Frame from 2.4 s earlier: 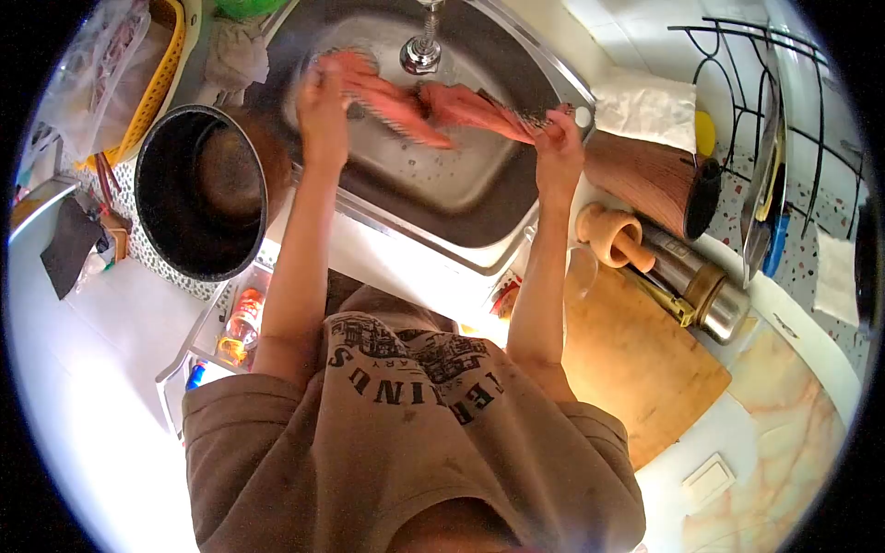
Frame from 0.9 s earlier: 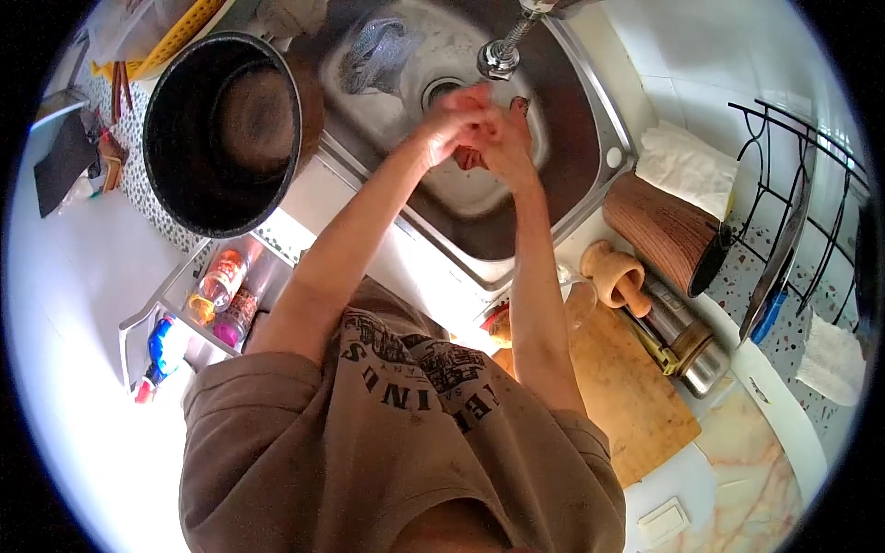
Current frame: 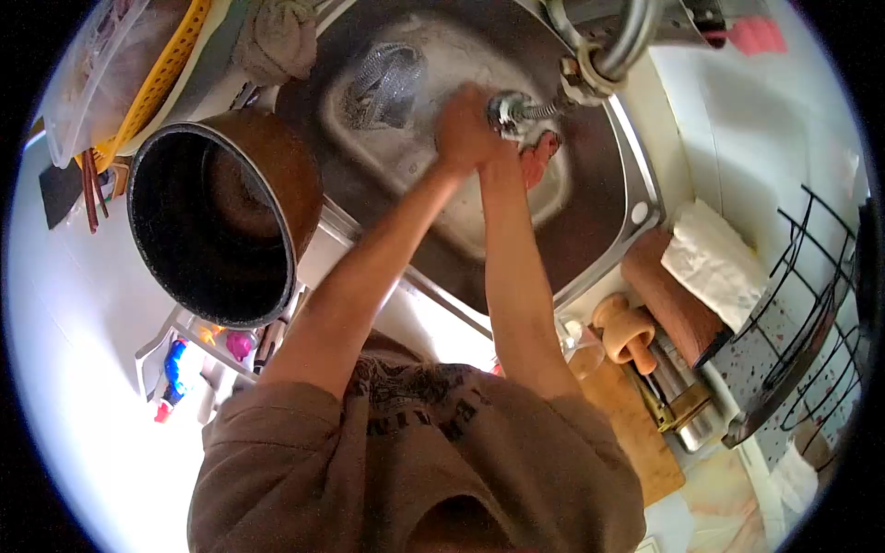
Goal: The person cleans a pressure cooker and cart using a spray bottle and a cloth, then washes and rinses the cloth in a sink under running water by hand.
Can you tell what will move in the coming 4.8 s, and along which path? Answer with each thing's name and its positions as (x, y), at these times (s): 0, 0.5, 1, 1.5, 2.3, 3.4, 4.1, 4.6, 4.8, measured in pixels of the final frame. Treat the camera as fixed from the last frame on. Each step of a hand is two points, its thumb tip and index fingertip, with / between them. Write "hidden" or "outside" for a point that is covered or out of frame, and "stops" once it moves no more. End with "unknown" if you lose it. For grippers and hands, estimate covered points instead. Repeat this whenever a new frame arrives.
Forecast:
salmon-pink cloth: (526, 156) (515, 112) (525, 153) (525, 154) (466, 188) (447, 138) (463, 124) (485, 183) (499, 169)
left hand: (492, 101)/(482, 90) (520, 116)/(505, 97) (509, 119)/(503, 88) (501, 103)/(493, 97) (511, 236)/(509, 211) (497, 123)/(489, 116) (426, 80)/(432, 84) (486, 137)/(485, 104) (462, 106)/(465, 91)
right hand: (499, 101)/(476, 88) (531, 118)/(505, 104) (550, 133)/(523, 108) (544, 132)/(510, 106) (538, 145)/(498, 124) (493, 113)/(473, 102) (506, 100)/(494, 93) (495, 161)/(485, 137) (539, 169)/(535, 136)

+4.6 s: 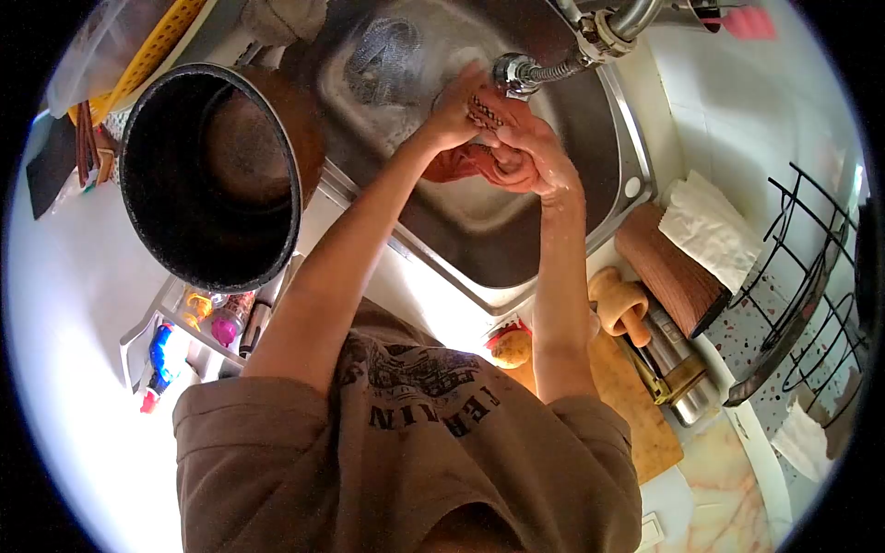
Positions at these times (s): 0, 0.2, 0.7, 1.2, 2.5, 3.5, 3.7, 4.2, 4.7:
salmon-pink cloth: (487, 149) (498, 139) (475, 130) (474, 123) (459, 128) (479, 119) (456, 127) (466, 72) (528, 124)
left hand: (486, 107)/(486, 76) (462, 79)/(465, 65) (519, 131)/(514, 109) (514, 90)/(501, 86) (524, 112)/(515, 89) (505, 82)/(494, 69) (524, 80)/(511, 69) (414, 26)/(446, 25) (541, 37)/(546, 45)
right hand: (501, 125)/(489, 103) (541, 136)/(536, 107) (512, 88)/(492, 80) (498, 88)/(487, 83) (513, 79)/(496, 68) (476, 97)/(456, 88) (488, 70)/(476, 59) (516, 56)/(509, 50) (565, 135)/(568, 117)

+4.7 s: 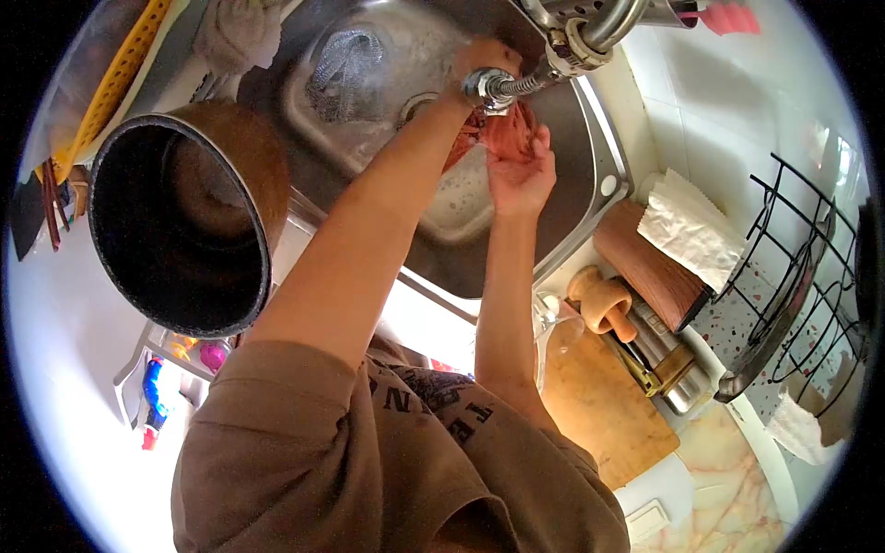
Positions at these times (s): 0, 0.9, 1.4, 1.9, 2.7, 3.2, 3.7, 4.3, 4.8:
salmon-pink cloth: (498, 131) (404, 63) (412, 89) (413, 132) (478, 160) (442, 131) (440, 124) (627, 297) (594, 241)
chrome flexible faucet head: (488, 90) (490, 103) (491, 111) (478, 88) stops
left hand: (507, 39)/(512, 47) (515, 119)/(519, 61) (514, 119)/(514, 95) (360, 41)/(361, 20) (420, 146)/(448, 103) (370, 70)/(371, 53) outside (548, 274)/(561, 184) (622, 238)/(651, 187)
right hand: (537, 141)/(538, 122) (444, 23)/(439, 13) (441, 66)/(446, 50) (428, 127)/(432, 102) (496, 228)/(502, 196) (457, 155)/(460, 134) (468, 119)/(469, 94) (654, 333)/(673, 280) (604, 274)/(605, 233)

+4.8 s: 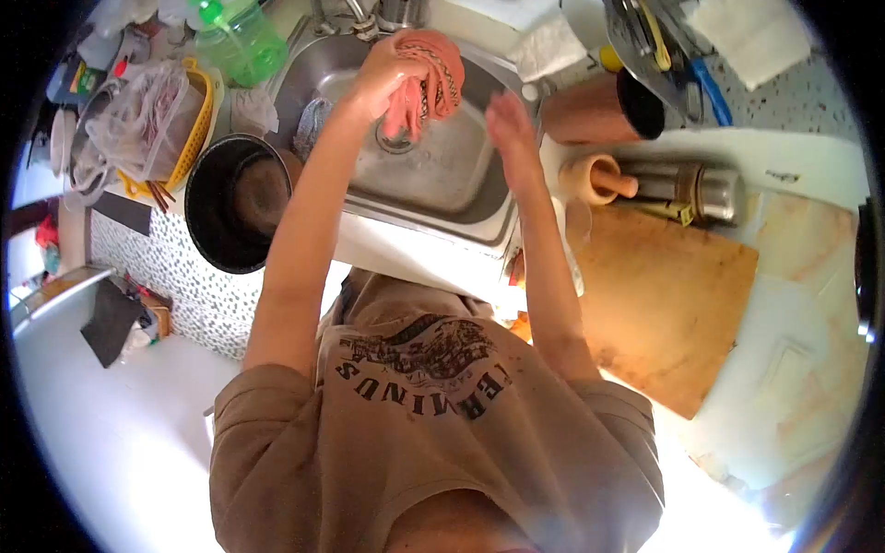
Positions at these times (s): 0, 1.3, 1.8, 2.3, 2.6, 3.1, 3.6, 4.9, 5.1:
salmon-pink cloth: (426, 80) (434, 123) (452, 141) (422, 116) (398, 132) (411, 126) (406, 220) (288, 454) (311, 417)
left hand: (423, 63)/(431, 39) (458, 86)/(455, 81) (481, 155)/(476, 131) (432, 75)/(447, 74) (481, 116)/(493, 119) (480, 129)/(484, 129) (452, 182)/(440, 182) (277, 485)/(258, 463) (281, 432)/(270, 426)
right hand: (491, 109)/(493, 97) (415, 124)/(409, 122) (494, 98)/(471, 95) (411, 135)/(408, 109) (397, 179)/(406, 168) (401, 162)/(405, 160) (419, 263)/(407, 262) (236, 437)/(254, 442) (263, 413)/(266, 403)

